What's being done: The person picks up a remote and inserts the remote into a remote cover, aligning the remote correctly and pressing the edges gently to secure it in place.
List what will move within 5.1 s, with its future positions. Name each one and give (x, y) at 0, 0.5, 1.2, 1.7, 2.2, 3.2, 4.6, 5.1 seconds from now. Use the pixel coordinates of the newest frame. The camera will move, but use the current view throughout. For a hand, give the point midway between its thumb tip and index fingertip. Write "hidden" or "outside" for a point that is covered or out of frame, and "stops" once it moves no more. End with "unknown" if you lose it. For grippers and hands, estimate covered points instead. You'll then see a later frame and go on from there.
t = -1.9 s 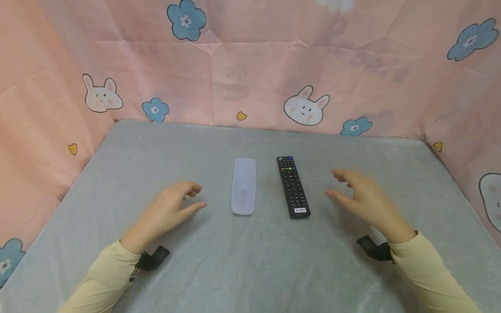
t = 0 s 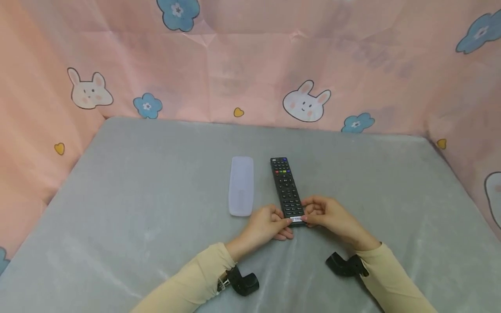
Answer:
black remote control: (287, 191) (290, 189) (288, 184) (294, 180) (302, 187) stops
left hand: (296, 220) (295, 218) (298, 222) (295, 213) (295, 208) (303, 217) (299, 220) (285, 202)

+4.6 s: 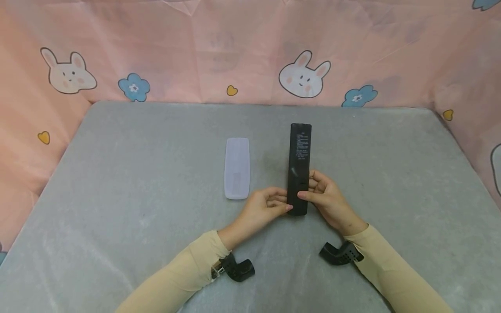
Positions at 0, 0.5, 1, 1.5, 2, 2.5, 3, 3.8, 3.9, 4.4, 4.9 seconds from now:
left hand: (297, 201) (282, 184) (268, 172) (249, 169) (245, 164) (240, 163) (247, 159) (249, 156) (250, 159) (252, 162) (255, 161)

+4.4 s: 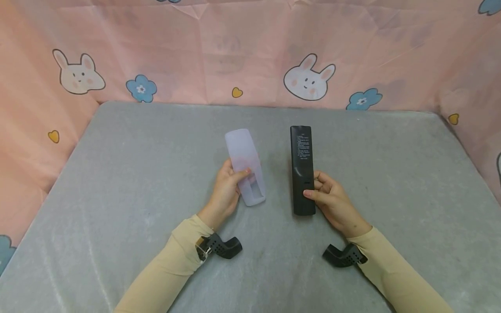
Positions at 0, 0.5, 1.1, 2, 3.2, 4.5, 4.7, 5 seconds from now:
black remote control: (303, 170) (302, 171) (302, 171) (297, 175) (284, 189) (282, 189) (281, 190) (281, 193)
translucent silicone remote cover: (246, 167) (249, 168) (250, 167) (252, 166) (238, 156) stops
left hand: (256, 163) (259, 162) (260, 165) (261, 164) (248, 154) stops
right hand: (309, 186) (309, 186) (309, 187) (306, 190) (301, 197) stops

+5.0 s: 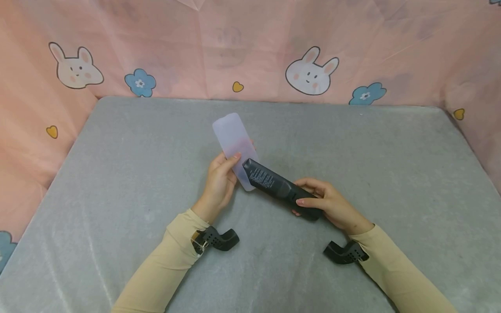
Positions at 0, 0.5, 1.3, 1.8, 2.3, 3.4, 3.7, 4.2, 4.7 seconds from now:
black remote control: (283, 190) (282, 192) (280, 197) (280, 191) (284, 187) (283, 187) (282, 186) (276, 192) (274, 201)
translucent silicone remote cover: (237, 151) (240, 153) (246, 156) (240, 152) (240, 150) (242, 150) (243, 150) (247, 150) (255, 154)
left hand: (250, 149) (253, 149) (256, 153) (251, 149) (252, 150) (260, 154) (262, 155) (264, 154) (267, 158)
right hand: (299, 195) (298, 198) (296, 203) (296, 196) (298, 193) (298, 194) (296, 194) (291, 208) (288, 220)

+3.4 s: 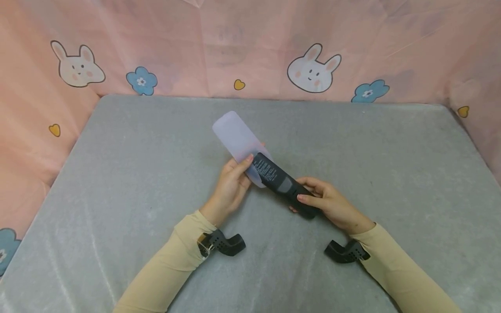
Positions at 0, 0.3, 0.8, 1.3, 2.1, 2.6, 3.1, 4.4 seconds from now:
black remote control: (285, 185) (284, 185) (278, 190) (275, 199) (274, 193) stops
translucent silicone remote cover: (243, 148) (244, 148) (248, 148) (257, 152) (263, 156) (264, 157) (257, 162) (263, 166)
left hand: (262, 152) (263, 153) (265, 152) (269, 156) (274, 161) (276, 162) (267, 154) (274, 159)
right hand: (299, 192) (298, 192) (293, 206) (290, 218) (290, 214) stops

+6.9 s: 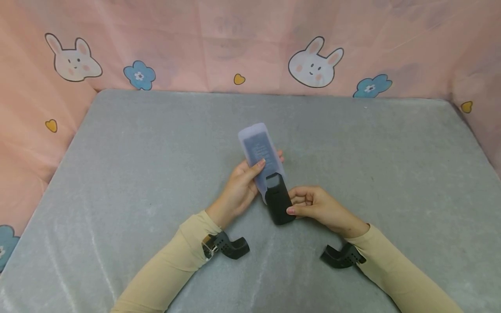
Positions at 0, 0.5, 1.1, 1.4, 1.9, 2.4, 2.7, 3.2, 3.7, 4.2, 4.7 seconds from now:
left hand: (274, 154) (274, 154) (270, 150) (271, 151) (274, 154) (275, 154) (276, 155) (270, 153) (264, 149) (266, 150) (274, 157)

